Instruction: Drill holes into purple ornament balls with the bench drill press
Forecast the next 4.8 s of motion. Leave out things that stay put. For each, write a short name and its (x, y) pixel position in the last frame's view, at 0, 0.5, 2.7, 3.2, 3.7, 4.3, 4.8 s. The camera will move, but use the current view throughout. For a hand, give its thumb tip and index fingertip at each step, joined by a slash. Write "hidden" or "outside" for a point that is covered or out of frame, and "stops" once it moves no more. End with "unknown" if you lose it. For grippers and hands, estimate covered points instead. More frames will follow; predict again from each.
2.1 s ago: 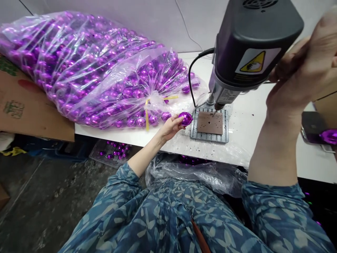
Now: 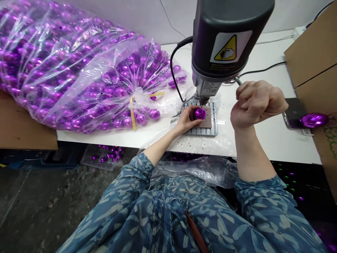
shiny purple ornament ball: hidden hidden hidden (171, 99) (163, 102) (181, 110) (196, 109)
metal drill press feed lever: (239, 82) (238, 82) hidden hidden hidden (247, 66) (243, 76)
left hand: (204, 121)/(199, 108) (204, 121)/(199, 109) (188, 83)/(186, 71) (175, 102)/(175, 95) (154, 94)/(164, 94) (178, 107)/(181, 108) (196, 113)/(193, 103)

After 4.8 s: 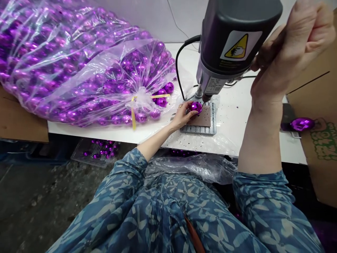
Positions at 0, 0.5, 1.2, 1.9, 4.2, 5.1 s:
shiny purple ornament ball: (169, 88) (169, 88) (169, 88) (169, 88) (175, 102) (197, 110)
metal drill press feed lever: (247, 76) (247, 76) (243, 76) (240, 82) (251, 68) (252, 72)
left hand: (196, 111)/(194, 102) (201, 119)/(201, 107) (203, 117)/(200, 107) (203, 117)/(200, 107) (172, 98)/(172, 96) (198, 117)/(195, 105)
right hand: outside/(294, 36) outside/(297, 39) (314, 34)/(275, 66) (261, 93)/(247, 92) outside/(287, 40) outside/(293, 41)

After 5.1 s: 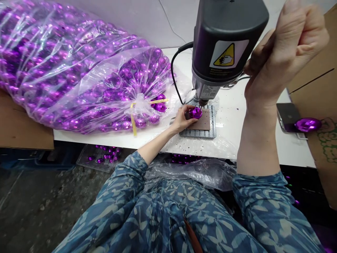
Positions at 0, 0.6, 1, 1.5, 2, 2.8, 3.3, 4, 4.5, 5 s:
metal drill press feed lever: (243, 78) (244, 79) (244, 78) (242, 78) (238, 79) (236, 84) (236, 86) (243, 74) (243, 74) (244, 69)
left hand: (197, 120)/(194, 109) (198, 115)/(193, 108) (201, 119)/(194, 106) (203, 122)/(198, 110) (204, 123)/(199, 111) (203, 124)/(199, 111) (203, 123)/(199, 111) (202, 122)/(196, 111) (182, 140)/(182, 136) (172, 98)/(168, 93)
right hand: outside/(284, 45) outside/(285, 44) outside/(284, 44) (297, 2)/(284, 45) (296, 25)/(269, 65) (268, 77)/(261, 99) (248, 100)/(241, 91) outside/(281, 55) outside/(276, 46) outside/(276, 49)

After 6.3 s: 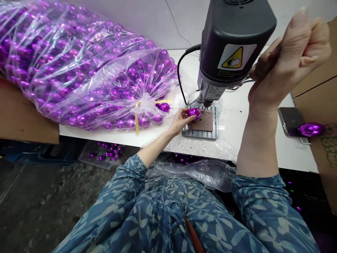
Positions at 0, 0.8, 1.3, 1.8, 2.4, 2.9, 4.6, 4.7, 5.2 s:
shiny purple ornament ball: (194, 113) (202, 117) (202, 117) (202, 117) (202, 116) (202, 116) hidden hidden hidden
shiny purple ornament ball: (164, 108) (164, 108) (164, 108) (164, 108) (164, 108) (164, 108) hidden (171, 105) (191, 110)
metal drill press feed lever: (247, 81) (248, 80) (246, 80) (242, 86) (242, 87) (240, 88) (249, 79) stops
left hand: (197, 115)/(190, 110) (205, 123)/(201, 112) (204, 123)/(200, 112) (204, 123)/(201, 112) (204, 123)/(201, 112) (204, 123)/(200, 112) (173, 106)/(172, 104) (174, 107)/(174, 103) (192, 109)/(186, 107)
right hand: (308, 14)/(288, 53) (302, 17)/(288, 56) (302, 28)/(282, 63) (277, 75)/(271, 99) (260, 92)/(258, 105) (252, 100)/(248, 111) (307, 0)/(281, 52) (305, 10)/(288, 49) (304, 7)/(291, 51)

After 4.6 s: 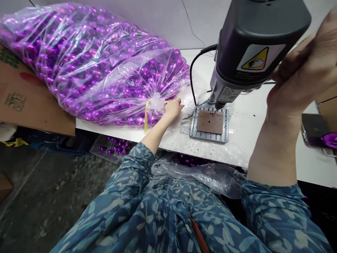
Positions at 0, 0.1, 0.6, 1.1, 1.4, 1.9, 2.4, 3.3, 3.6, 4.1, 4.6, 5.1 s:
shiny purple ornament ball: hidden (180, 105) (200, 111) (209, 114) (211, 117) (212, 119) (212, 119) (212, 119) (211, 120) (208, 124) hidden hidden
metal drill press feed lever: (270, 82) (270, 83) (269, 84) (269, 83) (270, 84) (268, 84) (262, 87) (259, 92) (258, 94) (270, 81) (272, 77) (274, 75)
left hand: (182, 107)/(181, 105) (183, 108)/(183, 104) (202, 111)/(195, 109) (212, 118)/(205, 111) (212, 124)/(209, 114) (215, 126)/(211, 114) (213, 125)/(211, 114) (215, 125)/(212, 115) (214, 125)/(212, 115) (213, 131)/(212, 123) (189, 124)/(192, 124) (176, 95)/(178, 90)
right hand: outside/(311, 54) outside/(320, 51) outside/(323, 53) outside/(314, 55) outside/(316, 56) outside/(311, 58) (329, 52)/(291, 84) (281, 105)/(270, 113) (278, 104)/(268, 115) outside/(319, 52) outside/(314, 56) outside/(318, 55)

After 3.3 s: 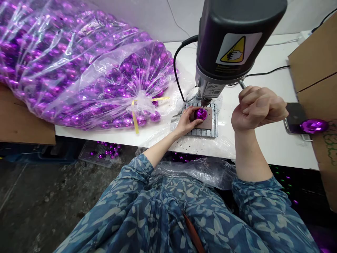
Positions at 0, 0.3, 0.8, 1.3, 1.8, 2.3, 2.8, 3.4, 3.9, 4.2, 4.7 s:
shiny purple ornament ball: (201, 114) (201, 115) (197, 119) hidden hidden hidden hidden hidden hidden hidden hidden
shiny purple ornament ball: hidden hidden hidden hidden (165, 84) (168, 88) (184, 112) (196, 109) (199, 113) stops
metal drill press feed lever: (242, 84) (241, 86) (252, 73) (253, 68) (254, 66) (253, 68) (250, 76) (251, 76) (251, 76) (250, 75) (243, 80)
left hand: (204, 120)/(201, 109) (203, 120)/(201, 109) (202, 126)/(201, 118) (178, 121)/(181, 121) (164, 91)/(165, 86) (167, 82)/(167, 84) (182, 109)/(183, 107) (198, 113)/(195, 105) (201, 120)/(199, 107) (205, 121)/(201, 109) (205, 121)/(200, 109)
right hand: (263, 97)/(254, 106) (260, 96)/(252, 107) outside/(297, 39) outside/(292, 44) outside/(296, 43) outside/(292, 44) outside/(297, 40) outside/(293, 41) outside/(291, 42) outside/(295, 42) (308, 44)/(273, 79)

